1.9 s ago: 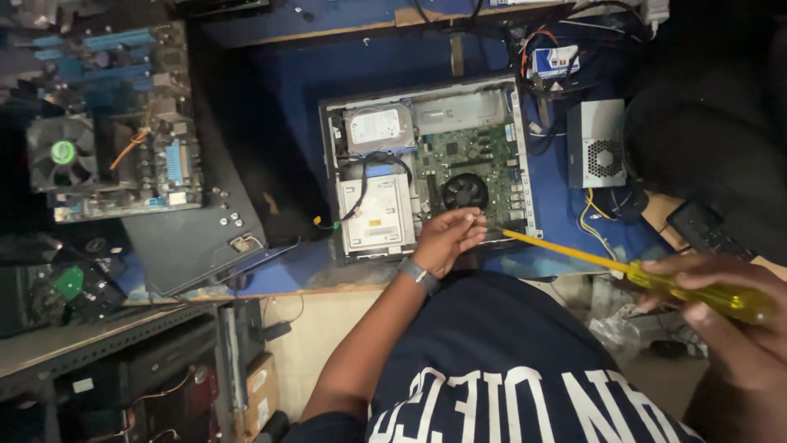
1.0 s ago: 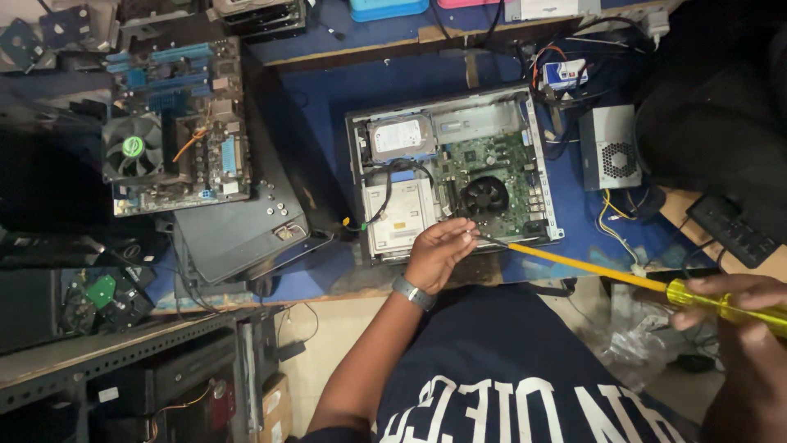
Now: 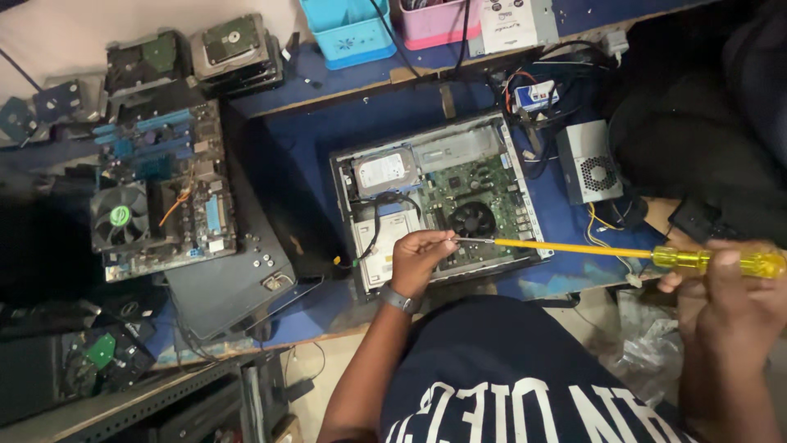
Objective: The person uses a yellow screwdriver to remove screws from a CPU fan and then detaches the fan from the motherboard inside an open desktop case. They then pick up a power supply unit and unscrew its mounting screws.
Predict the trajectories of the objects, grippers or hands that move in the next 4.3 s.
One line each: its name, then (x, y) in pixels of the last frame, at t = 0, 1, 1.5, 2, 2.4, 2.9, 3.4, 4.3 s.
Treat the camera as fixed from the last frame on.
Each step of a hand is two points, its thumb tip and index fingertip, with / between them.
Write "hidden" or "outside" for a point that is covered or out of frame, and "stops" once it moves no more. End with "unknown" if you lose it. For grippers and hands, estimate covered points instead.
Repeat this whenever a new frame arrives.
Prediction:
yellow screwdriver: (621, 252) (647, 276) (626, 272) (621, 265) (616, 262) (628, 260) (628, 266) (588, 253)
small silver screw: (455, 237) (482, 248) (461, 241) (456, 235) (457, 231) (466, 240) (495, 257) hidden
left hand: (449, 245)/(445, 235) (474, 255)/(481, 245) (453, 247)/(453, 231) (451, 238)/(448, 229) (449, 236)/(446, 229) (457, 245)/(455, 238) (489, 261)/(497, 250) (511, 267)/(524, 262)
right hand: (726, 258)/(718, 265) (736, 302)/(734, 293) (757, 291)/(737, 281) (764, 292)/(749, 281) (742, 277)/(726, 265) (749, 259)/(703, 264) (676, 250)/(701, 255) (578, 272)/(606, 242)

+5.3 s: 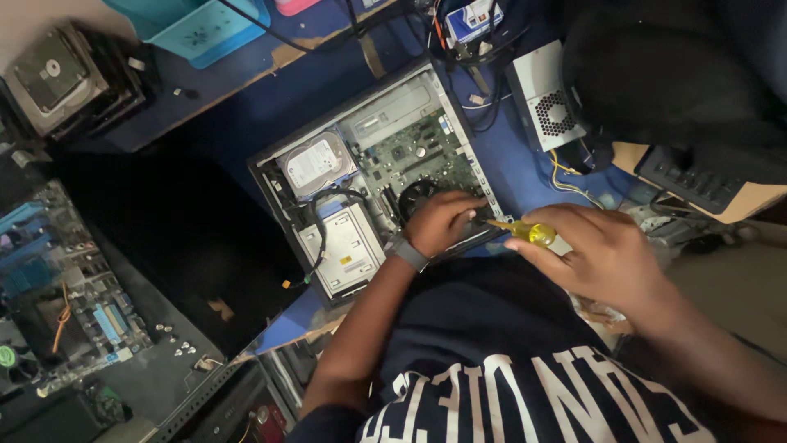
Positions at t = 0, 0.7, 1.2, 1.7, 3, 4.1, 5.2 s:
yellow screwdriver: (516, 228) (515, 224) (513, 224) (512, 228) (515, 207) (514, 205) (500, 213)
left hand: (473, 215)/(487, 200) (462, 221)/(475, 212) (461, 222)/(474, 214) (466, 226)/(476, 215) (512, 224)/(518, 181) (516, 218)/(514, 181) (520, 217)/(511, 179)
right hand: (515, 248)/(530, 220) (510, 244)/(527, 215) (511, 245)/(527, 216) (511, 250)/(526, 219) (505, 233)/(526, 206) (505, 227)/(529, 201) (551, 245)/(505, 213)

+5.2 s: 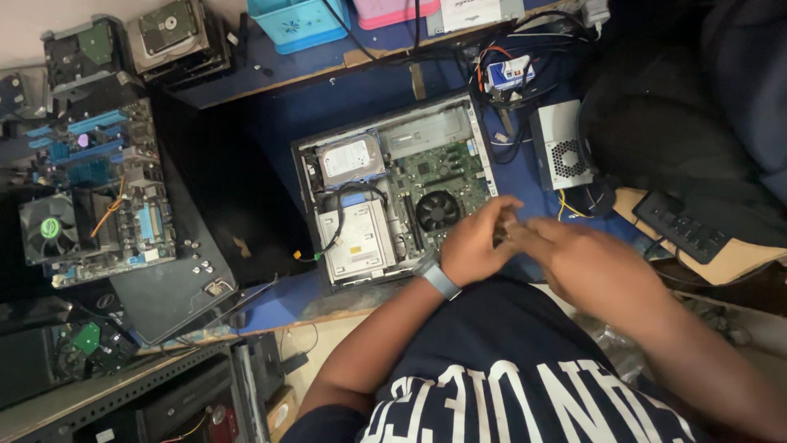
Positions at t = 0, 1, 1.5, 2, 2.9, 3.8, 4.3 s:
yellow screwdriver: (504, 231) (570, 216) (531, 157) (471, 250) (460, 244) (486, 265) (534, 279)
small silver screw: hidden hidden (198, 258) (289, 261) (338, 227) (359, 243) (431, 265)
left hand: (521, 244)/(517, 208) (339, 250)/(329, 233) (203, 265)/(191, 261) (276, 262)/(282, 257) (330, 229)/(337, 221) (355, 248)/(358, 241) (424, 267)/(429, 263)
right hand: (547, 260)/(510, 224) (602, 225)/(612, 194) (583, 238)/(547, 210) (525, 272)/(513, 259) (520, 269)/(510, 257) (603, 285)/(567, 270) (604, 295)/(599, 268)

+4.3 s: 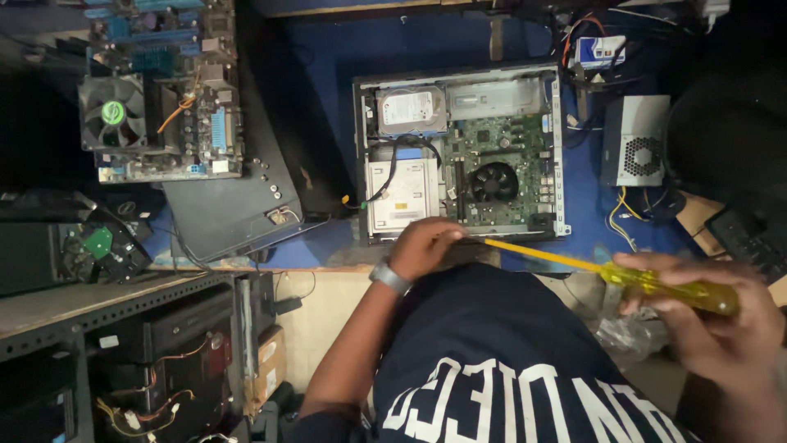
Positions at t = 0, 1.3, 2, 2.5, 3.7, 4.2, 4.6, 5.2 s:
yellow screwdriver: (590, 267) (517, 240) (515, 238) (510, 242) (503, 226) (515, 223) (517, 221) (498, 219)
left hand: (455, 236)/(459, 232) (468, 242)/(485, 234) (469, 242)/(485, 233) (467, 240)/(483, 235) (509, 242)/(521, 211) (514, 242)/(527, 211) (512, 241)/(524, 213) (504, 229)/(508, 209)
right hand: (663, 295)/(668, 269) (526, 265)/(530, 236) (521, 264)/(523, 235) (510, 265)/(518, 237) (515, 244)/(516, 209) (503, 232)/(536, 220) (506, 230)/(534, 219) (522, 240)/(501, 209)

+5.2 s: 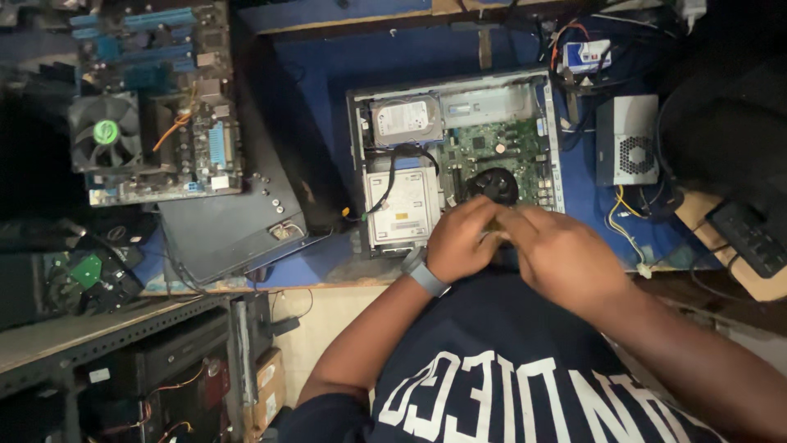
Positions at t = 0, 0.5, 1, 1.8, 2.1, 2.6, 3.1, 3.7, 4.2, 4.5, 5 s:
yellow screwdriver: (497, 224) (562, 244) (523, 230) (518, 225) (508, 240) (507, 242) (502, 245) (505, 252) (529, 238) (555, 237) (589, 193)
small silver screw: hidden hidden hidden (326, 219) (396, 199) (403, 198) (399, 200) (396, 198) (383, 183) (408, 179) (473, 158)
left hand: (503, 234)/(506, 214) (483, 241)/(487, 227) (336, 225)/(337, 224) (320, 220)/(319, 217) (390, 200)/(397, 193) (395, 198)/(406, 191) (396, 201)/(403, 194) (392, 199)/(399, 193) (378, 186)/(384, 181) (402, 185)/(412, 177) (434, 203)/(437, 199)
right hand: (523, 244)/(500, 213) (628, 264)/(618, 235) (566, 274)/(567, 276) (555, 269)/(572, 277) (552, 285)/(563, 289) (548, 286)/(566, 292) (550, 294)/(556, 292) (571, 289)/(559, 280) (605, 282)/(613, 265) (630, 282)/(640, 265) (637, 217)/(649, 208)

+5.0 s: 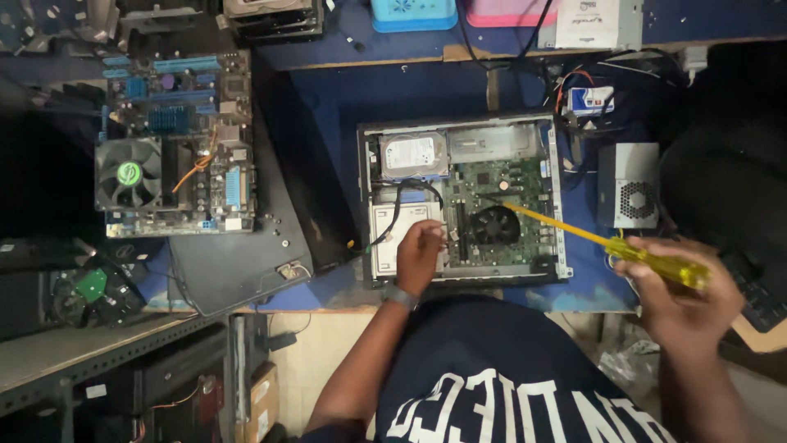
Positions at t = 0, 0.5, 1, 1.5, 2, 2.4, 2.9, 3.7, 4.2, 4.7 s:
yellow screwdriver: (590, 236) (542, 217) (531, 218) (529, 217) (523, 217) (514, 219) (507, 214) (505, 168) (499, 167) (499, 171)
left hand: (437, 231)/(440, 227) (444, 257)/(444, 251) (445, 259)/(445, 253) (445, 259)/(445, 252) (445, 258)/(447, 252) (464, 221)/(464, 213) (469, 211)/(475, 189) (507, 178)/(506, 143) (504, 177)/(499, 134) (503, 177)/(506, 133)
right hand: (637, 263)/(648, 255) (555, 232)/(562, 210) (539, 235)/(545, 211) (538, 236)/(541, 215) (527, 238)/(530, 215) (520, 240)/(512, 214) (505, 237)/(507, 212) (510, 160)/(545, 165) (520, 184)/(500, 163) (523, 178)/(510, 159)

